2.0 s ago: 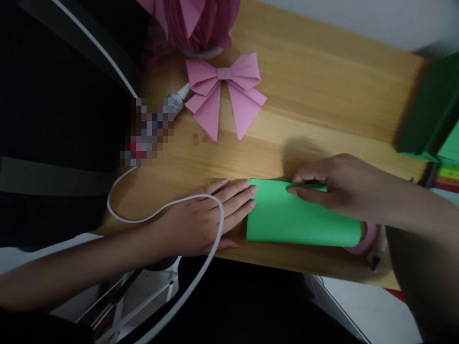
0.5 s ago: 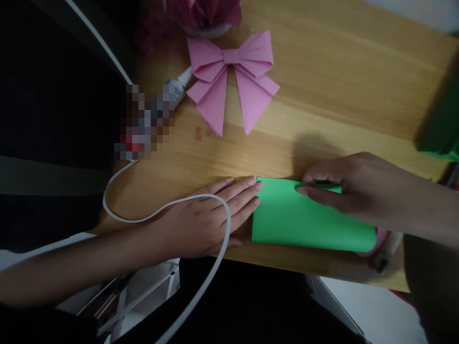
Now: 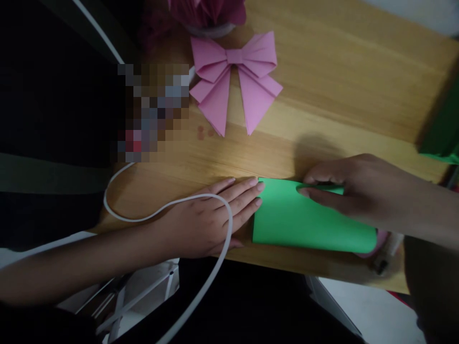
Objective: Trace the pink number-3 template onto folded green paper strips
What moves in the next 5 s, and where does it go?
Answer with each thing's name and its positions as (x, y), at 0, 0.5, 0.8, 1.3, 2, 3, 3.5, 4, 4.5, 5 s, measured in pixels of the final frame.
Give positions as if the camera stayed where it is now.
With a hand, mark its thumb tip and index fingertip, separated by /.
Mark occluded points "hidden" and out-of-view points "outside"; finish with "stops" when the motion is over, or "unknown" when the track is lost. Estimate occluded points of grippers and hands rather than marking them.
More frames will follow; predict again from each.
folded green paper sheet: (312, 216) (312, 216) (312, 216) (311, 215) (289, 218) (302, 224) (303, 217) (302, 217) (297, 214) (297, 215)
right hand: (302, 189)/(312, 200) (302, 191)/(313, 201) (301, 190)/(314, 201) (303, 189)/(313, 201) (279, 223)/(284, 198) (252, 258)/(250, 236) (255, 258)/(252, 235) (286, 239)/(298, 219) (290, 233)/(300, 208) (289, 232)/(300, 207)

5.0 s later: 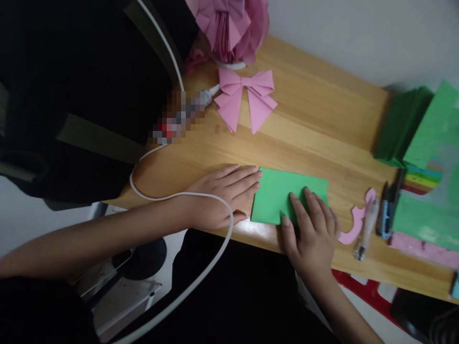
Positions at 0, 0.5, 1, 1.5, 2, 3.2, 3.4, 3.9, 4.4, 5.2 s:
left hand: (247, 213)/(259, 184) (247, 213)/(259, 185) (248, 213)/(259, 185) (247, 212)/(259, 184) (248, 213)/(259, 185) (247, 213)/(259, 185) (247, 212)/(259, 185) (245, 201)/(258, 185) (255, 205)/(256, 188) (251, 211)/(262, 178)
right hand: (283, 216)/(292, 192) (283, 216)/(292, 194) (283, 215)/(292, 196) (283, 215)/(293, 196) (284, 215)/(295, 194) (283, 215)/(297, 193) (281, 216)/(289, 193) (245, 235)/(251, 209) (247, 250)/(253, 221) (239, 242)/(265, 198)

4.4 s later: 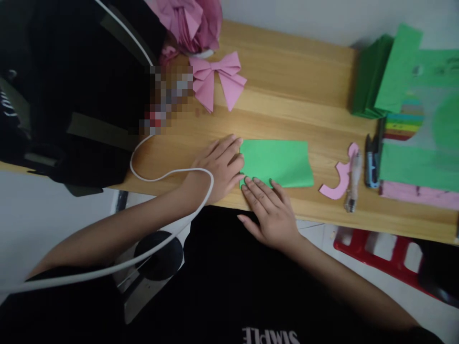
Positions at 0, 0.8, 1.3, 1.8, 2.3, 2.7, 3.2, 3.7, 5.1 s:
left hand: (242, 174)/(242, 160) (241, 181)/(245, 150) (241, 180)/(245, 150) (246, 171)/(246, 149) (260, 203)/(270, 188) (228, 198)/(242, 189) stops
right hand: (239, 213)/(242, 187) (230, 206)/(249, 167) (254, 215)/(281, 188) (255, 214)/(279, 190) (254, 215)/(277, 190) (253, 214)/(277, 189) (230, 219)/(247, 189) (283, 206)/(298, 189) (291, 209)/(297, 194)

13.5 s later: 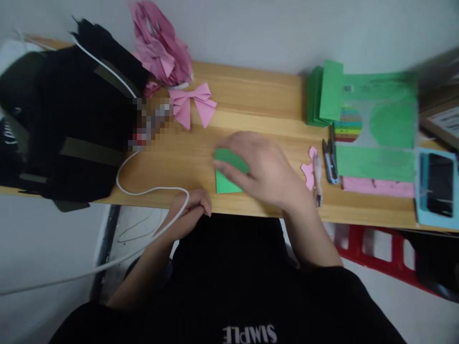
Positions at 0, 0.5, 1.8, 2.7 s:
folded green paper sheet: (234, 172) (243, 201) (260, 262) (256, 248)
right hand: (217, 168)/(217, 156) (236, 215)/(237, 184) (278, 286)/(262, 299) (277, 245)/(271, 234)

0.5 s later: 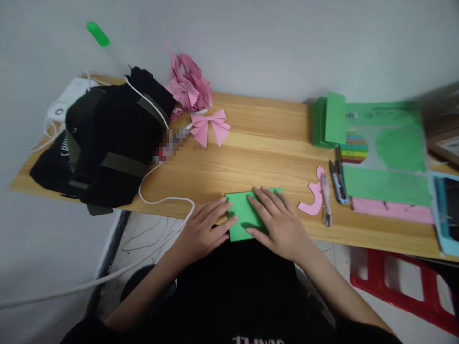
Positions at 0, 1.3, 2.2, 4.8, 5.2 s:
folded green paper sheet: (252, 215) (272, 272) (267, 260) (266, 191) (258, 193)
left hand: (230, 231)/(235, 219) (272, 304)/(276, 306) (235, 243)/(243, 254) (244, 213)/(251, 216) (231, 194)/(230, 181)
right hand: (245, 229)/(247, 199) (289, 298)/(275, 306) (287, 260)/(281, 248) (256, 204)/(245, 201) (250, 201)/(254, 183)

